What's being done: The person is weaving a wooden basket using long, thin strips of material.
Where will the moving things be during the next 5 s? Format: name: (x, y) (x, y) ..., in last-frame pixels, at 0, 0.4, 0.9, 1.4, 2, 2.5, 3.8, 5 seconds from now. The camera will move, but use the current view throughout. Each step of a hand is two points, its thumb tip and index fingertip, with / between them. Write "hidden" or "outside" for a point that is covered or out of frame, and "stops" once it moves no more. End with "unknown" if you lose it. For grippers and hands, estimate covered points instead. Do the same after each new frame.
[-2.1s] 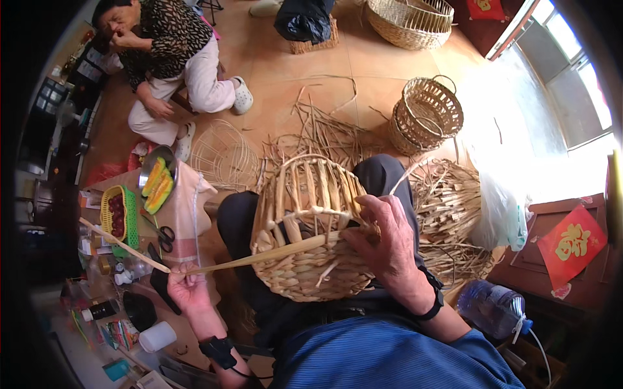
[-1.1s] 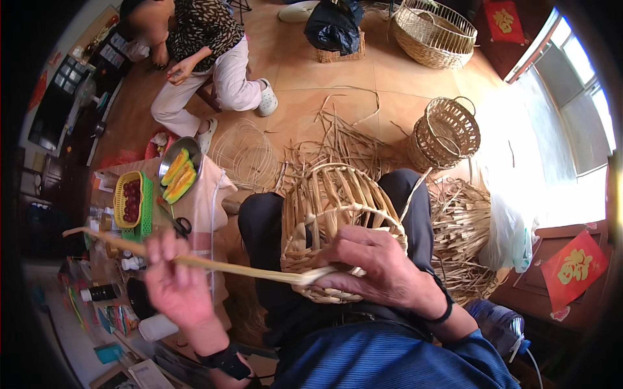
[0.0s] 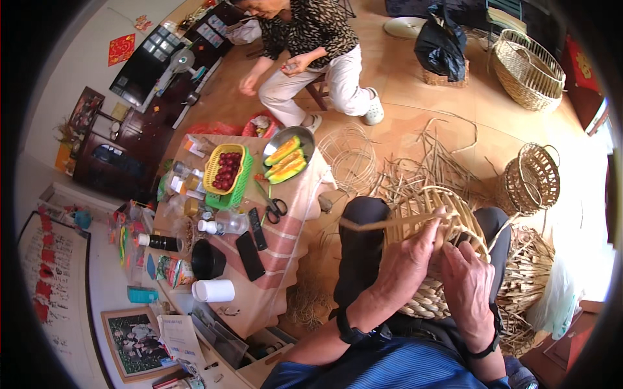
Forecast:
long flat weaving strip: (419, 218) (411, 214) (442, 236) (333, 242) (304, 269) (344, 229) (455, 235) (449, 236)
left hand: (429, 243)/(439, 207) (431, 243)/(437, 204) (387, 251)/(393, 236) (309, 252)/(305, 247) (277, 246)/(284, 253) (372, 255)/(369, 238) (396, 258)/(390, 228) (393, 269)/(391, 243)
right hand: (448, 257)/(449, 253) (444, 256)/(448, 261) (444, 252)/(449, 243) (449, 259)/(443, 246) (438, 259)/(439, 244) (400, 271)/(402, 255) (393, 286)/(403, 259) (402, 279)/(395, 254)

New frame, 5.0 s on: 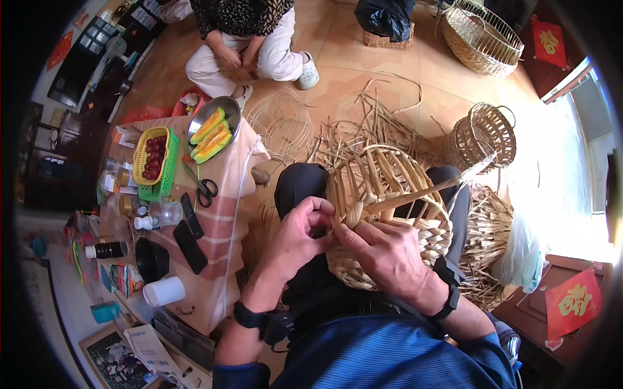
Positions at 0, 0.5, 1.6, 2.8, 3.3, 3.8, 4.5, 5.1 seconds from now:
long flat weaving strip: (401, 200) (385, 210) (270, 230) (300, 216) (351, 205) (336, 208) (341, 213) (348, 232)
left hand: (341, 242)/(336, 213) (330, 232)/(322, 230) (225, 227)/(229, 238) (299, 211)/(311, 213) (346, 217)/(344, 213) (356, 237)/(359, 223) (352, 236)/(362, 227) (344, 243)/(333, 228)
right hand: (353, 253)/(341, 226) (346, 265)/(351, 239) (376, 249)/(367, 229) (403, 234)/(395, 222) (382, 238)/(369, 218) (380, 248)/(371, 225) (374, 241)/(370, 224) (364, 240)/(372, 227)

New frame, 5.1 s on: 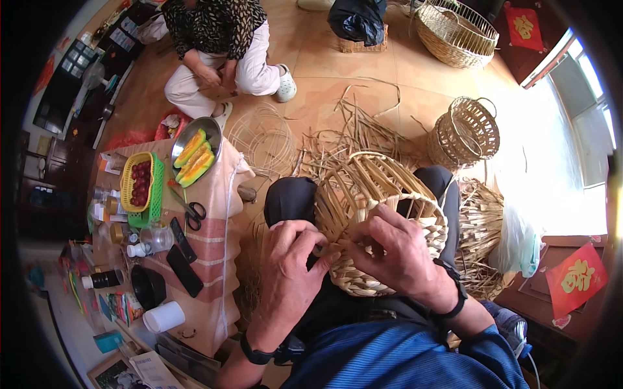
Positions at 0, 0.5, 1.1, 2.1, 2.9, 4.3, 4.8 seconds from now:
long flat weaving strip: (336, 245) (426, 243) (373, 250) (387, 226) (351, 216) (354, 283) (350, 283)
left hand: (334, 255)/(321, 243) (322, 246)/(313, 239) (347, 245)/(322, 239) (361, 238)/(345, 202) (349, 231)/(347, 210) (340, 227)/(335, 213) (332, 215)/(332, 205)
right hand: (352, 251)/(359, 238) (507, 245)/(512, 243) (388, 264)/(396, 253) (408, 224)/(417, 227) (370, 233)/(377, 228) (367, 236)/(366, 216) (361, 234)/(361, 217)

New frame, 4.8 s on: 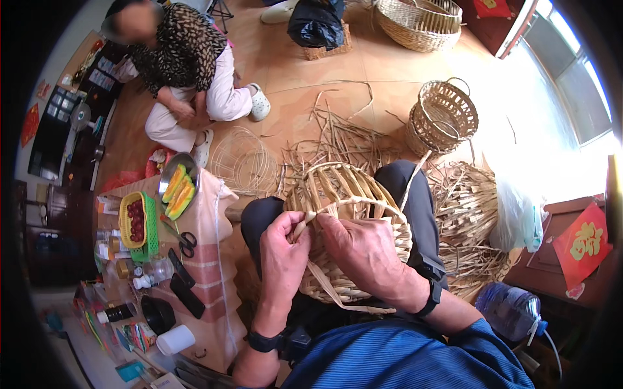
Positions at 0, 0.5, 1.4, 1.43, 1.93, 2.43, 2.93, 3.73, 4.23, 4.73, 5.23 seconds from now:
long flat weaving strip: (329, 290) (328, 302) (331, 297) (330, 297) (326, 250) (345, 248) (335, 260) (404, 212) (429, 201) (384, 195) (375, 236)
left hand: (305, 227)/(304, 217) (316, 246)/(309, 226) (315, 259)/(307, 248) (315, 259)/(308, 247) (325, 256)/(313, 244) (337, 263)/(324, 246) (336, 269)/(325, 256) (333, 251)/(317, 238) (336, 258)/(344, 233) (348, 253)/(346, 225) (353, 247)/(358, 221)
right hand: (331, 242)/(328, 226) (341, 250)/(340, 240) (340, 269)/(340, 250) (341, 268)/(341, 251) (365, 252)/(372, 241) (379, 240)/(389, 235) (366, 264)/(363, 251) (430, 200)/(429, 205) (417, 199)/(401, 208) (373, 209)/(375, 196) (367, 241)/(361, 225)

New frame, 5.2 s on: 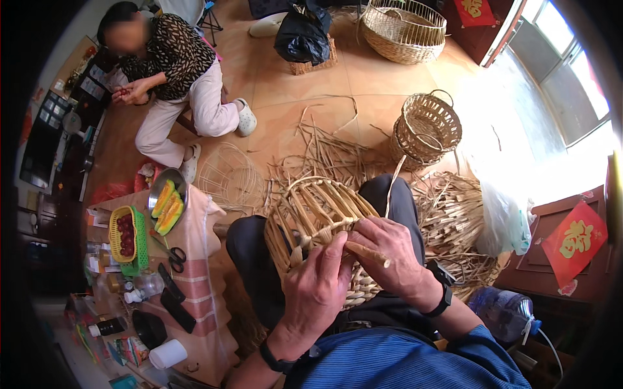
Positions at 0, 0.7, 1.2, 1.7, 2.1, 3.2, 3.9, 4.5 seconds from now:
long flat weaving strip: (360, 250) (347, 274) (338, 273) (331, 240) (387, 237) (403, 238) (349, 296) (354, 280)
left hand: (339, 261)/(342, 236) (349, 252)/(347, 239) (338, 250)/(340, 243) (323, 248)/(308, 237) (325, 250)/(320, 240) (320, 252)/(322, 239) (317, 264)/(318, 258) (329, 263)/(337, 238)
right hand: (352, 254)/(347, 240) (358, 251)/(354, 233) (351, 247)/(354, 241) (374, 246)/(388, 242) (421, 238)/(428, 234) (477, 211)/(458, 214) (343, 262)/(334, 289) (359, 249)/(354, 257)

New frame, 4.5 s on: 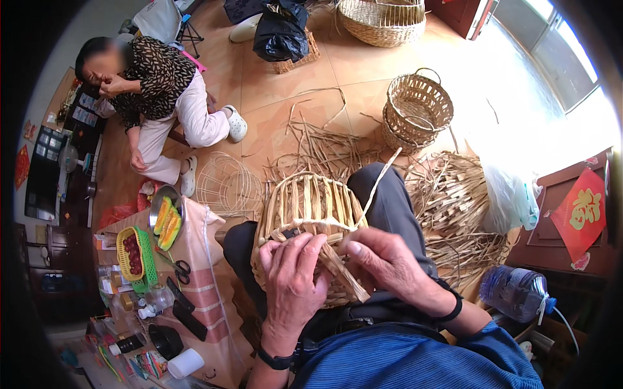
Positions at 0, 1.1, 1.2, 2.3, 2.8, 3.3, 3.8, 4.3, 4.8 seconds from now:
long flat weaving strip: (346, 277) (326, 292) (326, 293) (297, 273) (394, 213) (381, 238) (385, 219) (373, 227) (374, 236)
left hand: (320, 261)/(323, 237) (326, 271)/(321, 244) (327, 270)/(320, 245) (308, 255)/(312, 238) (298, 250)/(301, 233) (323, 247)/(312, 230) (284, 249)/(282, 238) (318, 246)/(326, 233) (328, 246)/(337, 226)
right hand: (346, 246)/(344, 254) (335, 240)/(329, 213) (335, 239)/(328, 213) (336, 246)/(333, 233) (454, 195)/(453, 193) (413, 198)/(388, 233) (424, 165)/(408, 172) (370, 192)/(359, 201) (381, 215)/(380, 218)

